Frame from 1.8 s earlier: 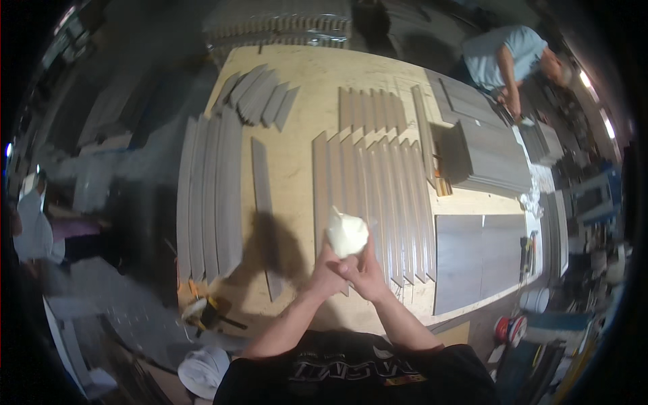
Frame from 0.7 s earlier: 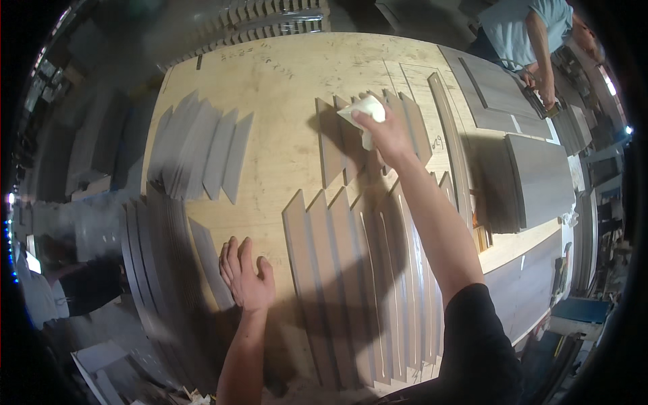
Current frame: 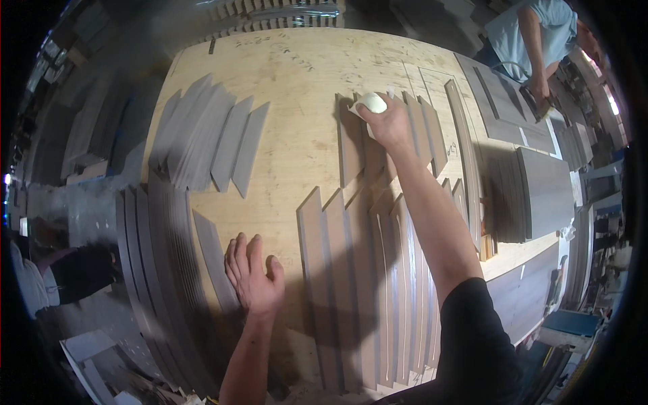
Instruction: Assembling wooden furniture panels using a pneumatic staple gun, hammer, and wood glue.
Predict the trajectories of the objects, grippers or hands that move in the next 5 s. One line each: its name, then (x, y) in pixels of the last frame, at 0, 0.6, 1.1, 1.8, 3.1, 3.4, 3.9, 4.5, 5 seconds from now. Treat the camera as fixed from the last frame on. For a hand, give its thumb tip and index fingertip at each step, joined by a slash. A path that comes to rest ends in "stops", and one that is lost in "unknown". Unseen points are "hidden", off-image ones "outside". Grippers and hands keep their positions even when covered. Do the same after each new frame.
white plastic glue bag: (371, 105) (378, 154) (397, 110) (397, 134) (412, 127) (416, 160) (427, 117) (424, 119) (428, 155)
right hand: (356, 107)/(368, 100) (365, 156)/(377, 144) (383, 110)/(397, 101) (384, 133)/(399, 124) (401, 125)/(419, 115) (405, 160)/(417, 149) (416, 114)/(426, 111) (416, 117)/(428, 112) (419, 155)/(430, 146)

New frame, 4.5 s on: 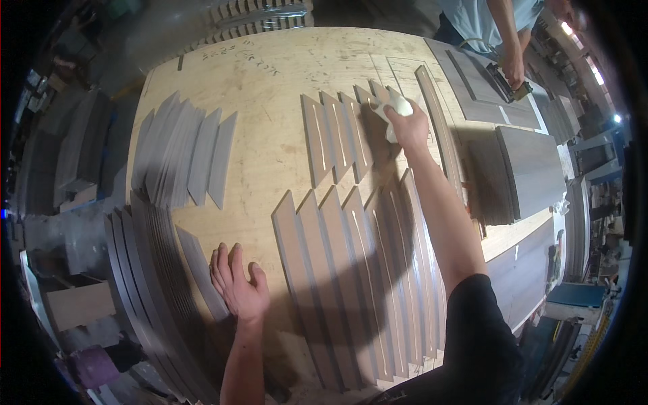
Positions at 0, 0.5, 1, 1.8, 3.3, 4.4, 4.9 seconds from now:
white plastic glue bag: (396, 108) (403, 145) (407, 96) (418, 128) (425, 109) (454, 133) (433, 101)
right hand: (386, 108)/(400, 101) (393, 146)/(405, 135) (399, 94)/(411, 91) (409, 127)/(419, 121) (418, 106)/(427, 101) (466, 115)/(452, 110) (425, 95)/(427, 95)

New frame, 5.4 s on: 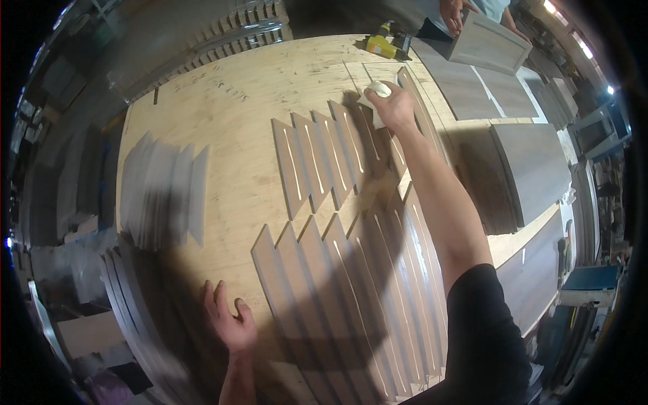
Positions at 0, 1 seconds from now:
white plastic glue bag: (377, 93) (375, 397)
left hand: (237, 303)/(221, 285) (270, 332)/(263, 319)
right hand: (368, 94)/(378, 88) (380, 389)/(364, 379)

